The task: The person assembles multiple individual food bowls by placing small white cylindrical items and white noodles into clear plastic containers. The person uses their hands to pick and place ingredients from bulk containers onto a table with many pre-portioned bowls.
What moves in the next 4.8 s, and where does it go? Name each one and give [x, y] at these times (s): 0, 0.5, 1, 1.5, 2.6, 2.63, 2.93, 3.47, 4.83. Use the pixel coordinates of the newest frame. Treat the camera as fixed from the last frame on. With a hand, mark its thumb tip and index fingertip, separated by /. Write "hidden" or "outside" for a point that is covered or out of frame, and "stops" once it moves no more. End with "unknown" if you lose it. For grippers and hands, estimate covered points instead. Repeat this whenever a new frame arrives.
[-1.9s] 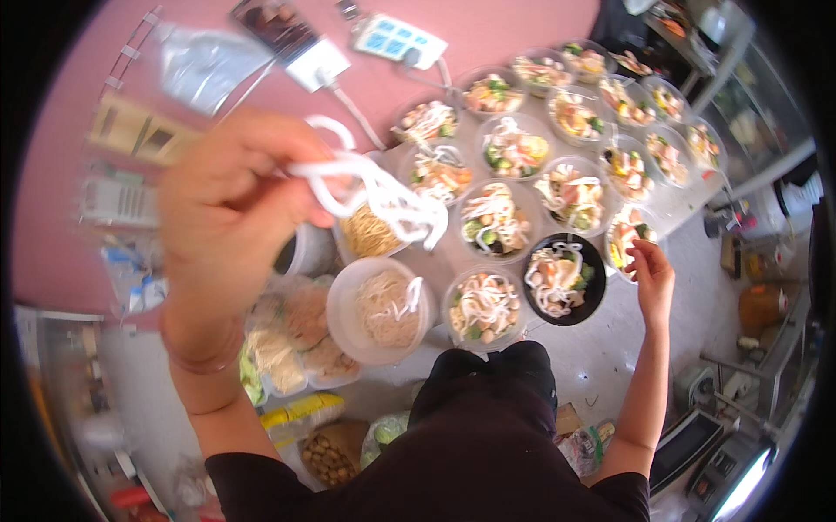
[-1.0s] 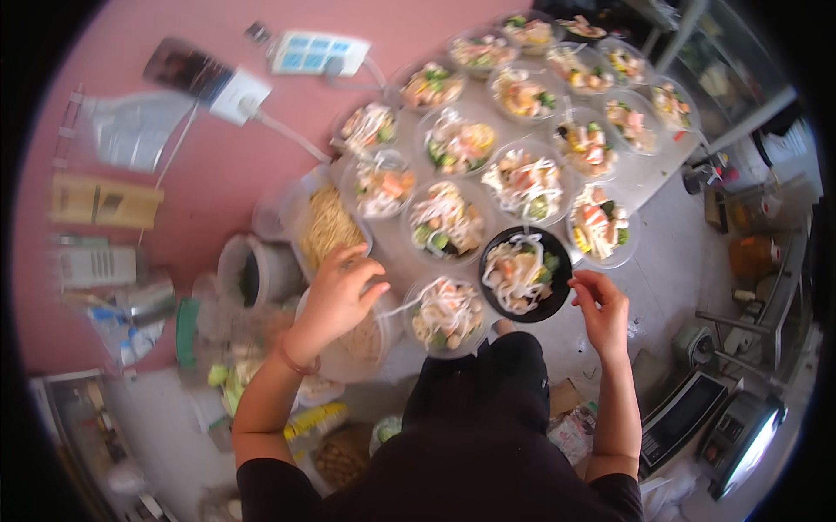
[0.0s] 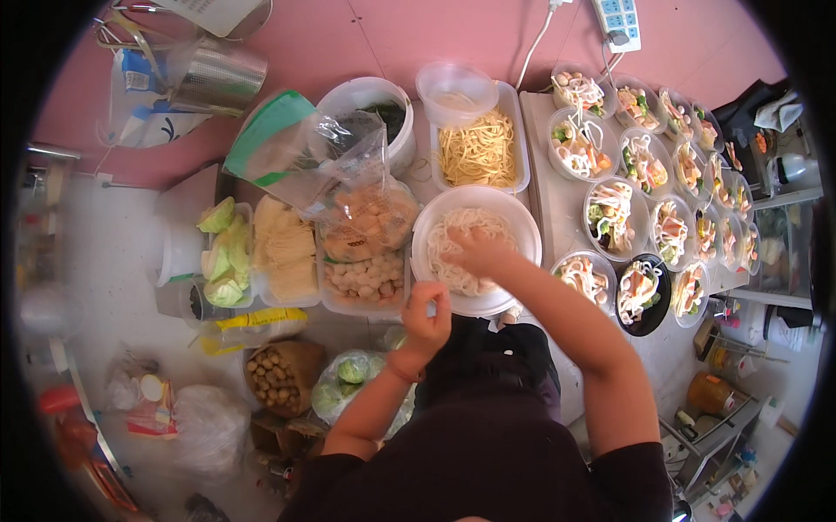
bunch of white noodles: hidden [484, 243] [515, 220] [614, 211] [708, 292] [700, 291] [701, 289] [728, 297] [688, 289]
bunch of white noodles: hidden hidden hidden hidden [415, 241] [414, 240] [405, 221] [371, 191] [710, 229]
left hand: [443, 291]/[441, 287] [435, 294]/[434, 290] [409, 280]/[407, 275] [422, 273]/[419, 262] [442, 247]/[451, 228] [437, 244]/[446, 227] [431, 215]/[429, 205] [399, 156]/[387, 153] [762, 228]/[746, 218]
right hand: [470, 254]/[456, 250] [499, 240]/[479, 228] [535, 215]/[512, 185] [620, 116]/[583, 123] [717, 297]/[713, 280] [710, 297]/[705, 281] [712, 291]/[714, 288] [749, 298]/[742, 289] [727, 303]/[727, 293]

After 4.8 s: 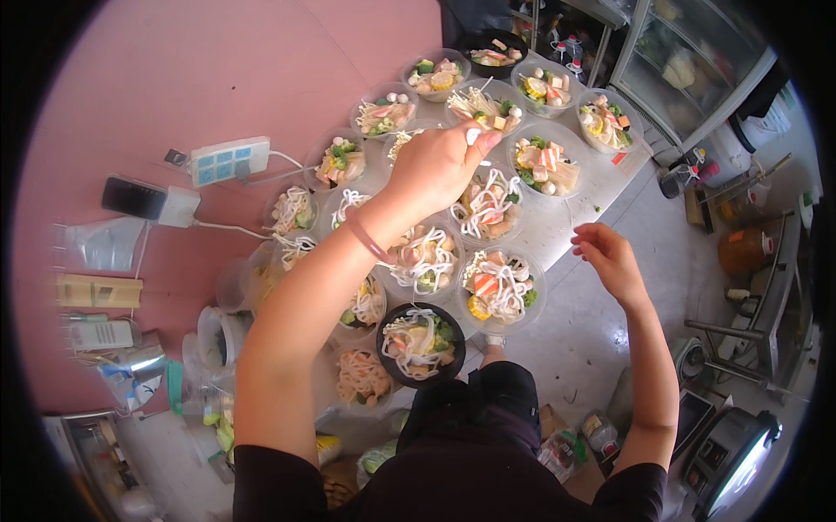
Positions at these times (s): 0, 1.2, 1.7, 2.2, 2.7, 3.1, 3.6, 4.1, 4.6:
bunch of white noodles: hidden [307, 367] [224, 407] [146, 369] [326, 105] [416, 129] [365, 42] [390, 114] [390, 114]
left hand: [494, 140]/[477, 150] [288, 374]/[291, 362] [203, 418]/[199, 405] [116, 364]/[111, 342] [296, 83]/[307, 61] [410, 108]/[411, 101] [350, 25]/[352, 14] [377, 100]/[376, 83] [404, 206]/[396, 196]
right hand: [586, 246]/[579, 232] [520, 212]/[512, 197] [517, 213]/[509, 200] [534, 231]/[525, 216] [609, 266]/[604, 254] [603, 247]/[597, 234] [571, 227]/[565, 216] [562, 244]/[557, 233] [475, 185]/[466, 165]

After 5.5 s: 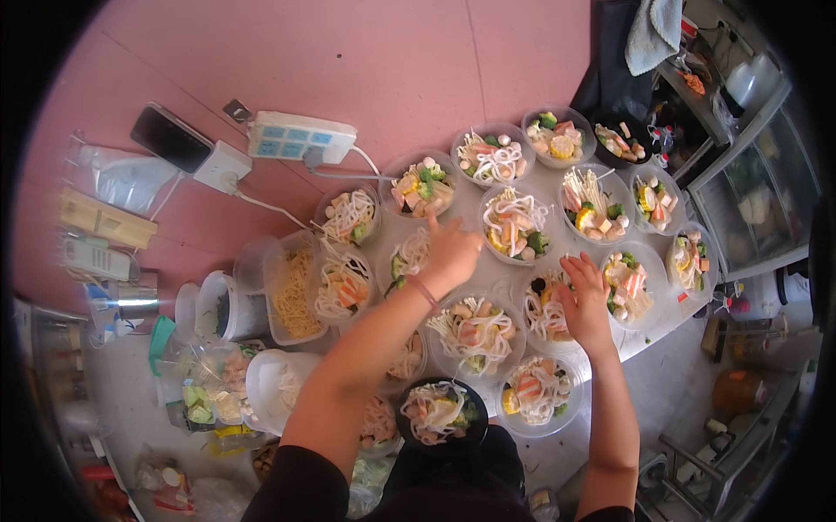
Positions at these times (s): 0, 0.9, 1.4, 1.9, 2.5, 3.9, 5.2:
small clump of white noodles: hidden [456, 207] [372, 313] [360, 333] [331, 333] hidden hidden
short white noodle piece: [499, 287] hidden hidden hidden [466, 233] hidden hidden
bunch of white noodles: hidden hidden hidden hidden hidden [315, 378] [217, 268]
left hand: [471, 248]/[475, 251] [456, 198]/[461, 191] [369, 308]/[371, 297] [365, 330]/[367, 319] [338, 329]/[340, 317] [321, 397]/[322, 365] [169, 274]/[178, 203]
right hand: [562, 288]/[564, 264] [520, 298]/[513, 293] [505, 291]/[497, 288] [511, 286]/[503, 284] [476, 231]/[466, 227] [445, 166]/[468, 144] [630, 291]/[619, 287]

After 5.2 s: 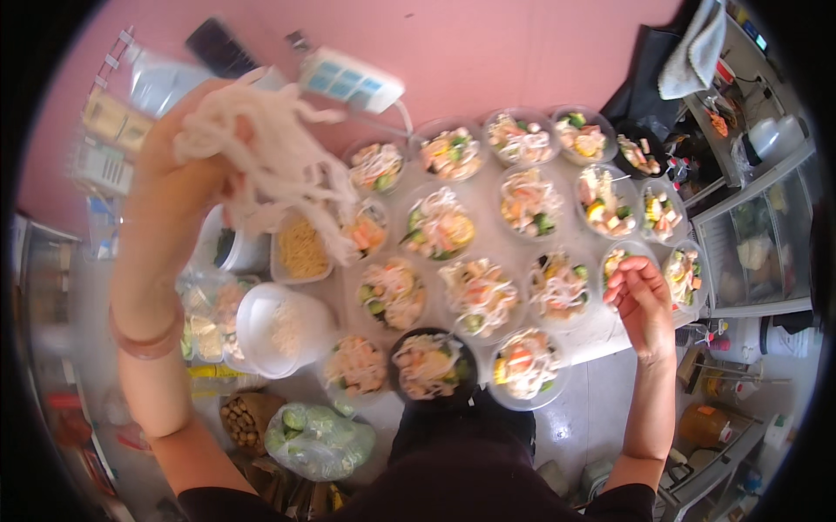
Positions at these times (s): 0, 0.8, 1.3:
bunch of white noodles: [274, 157] [601, 104] [611, 79]
left hand: [222, 152]/[252, 88] [603, 85]/[594, 82] [618, 54]/[606, 40]
right hand: [632, 272]/[623, 266] [680, 287]/[676, 285] [674, 271]/[670, 268]

